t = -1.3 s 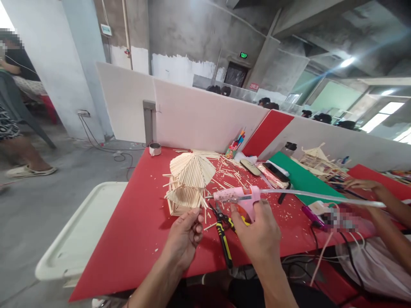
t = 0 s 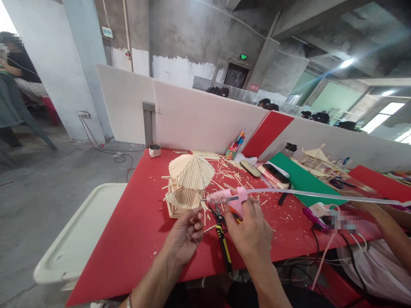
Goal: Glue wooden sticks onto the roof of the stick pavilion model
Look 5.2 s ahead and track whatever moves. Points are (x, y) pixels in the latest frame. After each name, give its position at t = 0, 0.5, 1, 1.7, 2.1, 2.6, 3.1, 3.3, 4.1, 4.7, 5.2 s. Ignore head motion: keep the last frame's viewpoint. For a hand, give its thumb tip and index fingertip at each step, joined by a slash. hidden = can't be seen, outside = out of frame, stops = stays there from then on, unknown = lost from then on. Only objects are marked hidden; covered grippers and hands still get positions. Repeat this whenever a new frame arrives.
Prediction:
short wooden stick: (200, 205) (200, 203) (202, 203) (205, 207) (203, 211) (202, 214) stops
left hand: (199, 209)/(196, 212) (199, 206)/(197, 209) (200, 208)/(197, 211) (205, 213)/(200, 216) (204, 221)/(202, 222) (203, 223)/(198, 221) (202, 224)/(199, 226) stops

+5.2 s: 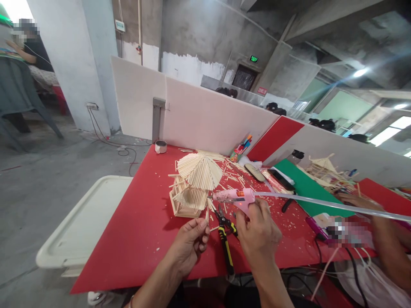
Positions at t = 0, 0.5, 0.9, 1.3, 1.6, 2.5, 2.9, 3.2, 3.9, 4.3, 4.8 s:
pink hot glue gun: (239, 198) (241, 201) (242, 200) (242, 200) (242, 200) (242, 200) (241, 200) (242, 200) (262, 206) (263, 204) (259, 204)
short wooden stick: (207, 215) (208, 209) (207, 206) (208, 207) (208, 208) (208, 208) (208, 206) (210, 202) stops
left hand: (208, 222)/(204, 227) (209, 212)/(206, 218) (208, 210)/(205, 214) (206, 213)/(203, 212) (206, 214)/(203, 214) (208, 216)/(202, 214) (209, 210)/(205, 213) (208, 203)/(205, 208) (208, 200)/(206, 204) stops
right hand: (243, 206)/(244, 204) (243, 208)/(247, 204) (245, 207)/(247, 205) (244, 207)/(247, 205) (245, 208)/(247, 205) (243, 208)/(245, 204) (242, 208)/(245, 204) (243, 208)/(245, 205) (253, 211)/(254, 204) (251, 210)/(252, 203) (249, 210)/(250, 205)

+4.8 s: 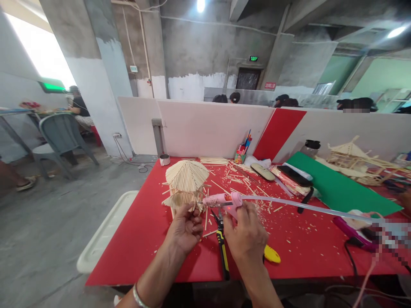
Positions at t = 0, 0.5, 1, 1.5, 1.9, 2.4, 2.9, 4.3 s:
pink hot glue gun: (227, 202) (252, 214) (229, 223) (211, 222) (211, 222) (211, 222) (211, 222) hidden
left hand: (194, 204)/(192, 208) (181, 202)/(181, 209) (177, 202)/(180, 206) (185, 206)/(186, 211) (184, 205)/(185, 211) (195, 208)/(194, 221) (194, 208)/(193, 219) (191, 207)/(189, 213)
right hand: (232, 210)/(235, 205) (246, 224)/(257, 222) (225, 223)/(230, 219) (197, 215)/(208, 203) (192, 216)/(193, 215) (199, 209)/(203, 212) (198, 205)/(200, 216) (202, 200)/(209, 205)

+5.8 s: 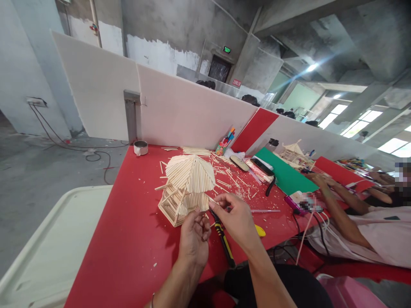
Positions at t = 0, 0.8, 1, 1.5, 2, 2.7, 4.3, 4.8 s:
left hand: (201, 209)/(198, 215) (201, 210)/(197, 216) (201, 210)/(196, 217) (201, 210)/(196, 215) (201, 211)/(197, 216) (202, 213)/(199, 215) (206, 222)/(193, 212) unknown
right hand: (213, 202)/(214, 203) (211, 200)/(214, 203) (211, 200)/(213, 203) (210, 200)/(214, 205) (210, 199)/(214, 205) (223, 198)/(220, 203) (258, 249)/(251, 238) unknown

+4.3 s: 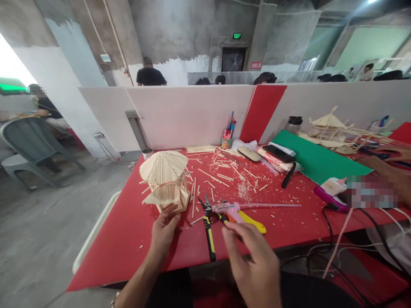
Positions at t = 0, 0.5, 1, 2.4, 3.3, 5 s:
pink hot glue gun: (232, 210) (232, 210) (232, 210) (232, 210) (249, 191) (248, 199)
yellow and black pliers: (211, 222) (211, 222) (211, 222) (211, 222) (211, 222) (208, 250)
short wooden stick: (196, 221) (196, 221) (196, 221) (191, 225) (193, 220) (188, 223)

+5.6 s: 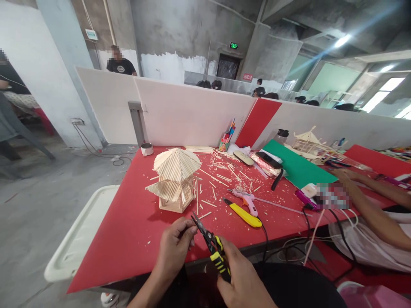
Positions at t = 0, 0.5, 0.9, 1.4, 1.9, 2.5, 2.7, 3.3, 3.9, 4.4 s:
yellow and black pliers: (213, 244) (226, 221) (249, 211) (262, 208) (267, 215) (231, 258) (226, 248) (216, 250) (209, 250) (213, 222)
short wooden stick: (209, 204) (209, 204) (214, 196) (218, 189) (234, 190) (216, 229) (217, 225) (210, 222) (202, 218) (196, 216)
left hand: (197, 226)/(197, 233) (200, 216)/(203, 220) (213, 199)/(215, 201) (214, 185)/(212, 179) (226, 189)/(222, 192) (211, 225)/(207, 230) (213, 221)/(207, 227) (214, 221)/(208, 233) (210, 219)/(204, 232) (198, 222)/(196, 227)
right hand: (226, 277)/(213, 238) (227, 236)/(230, 217) (235, 223)/(231, 219) (241, 223)/(237, 220) (243, 225)/(240, 221) (225, 269)/(217, 232) (218, 266)/(212, 233) (207, 275)/(204, 244) (202, 274)/(203, 242) (220, 241)/(226, 219)

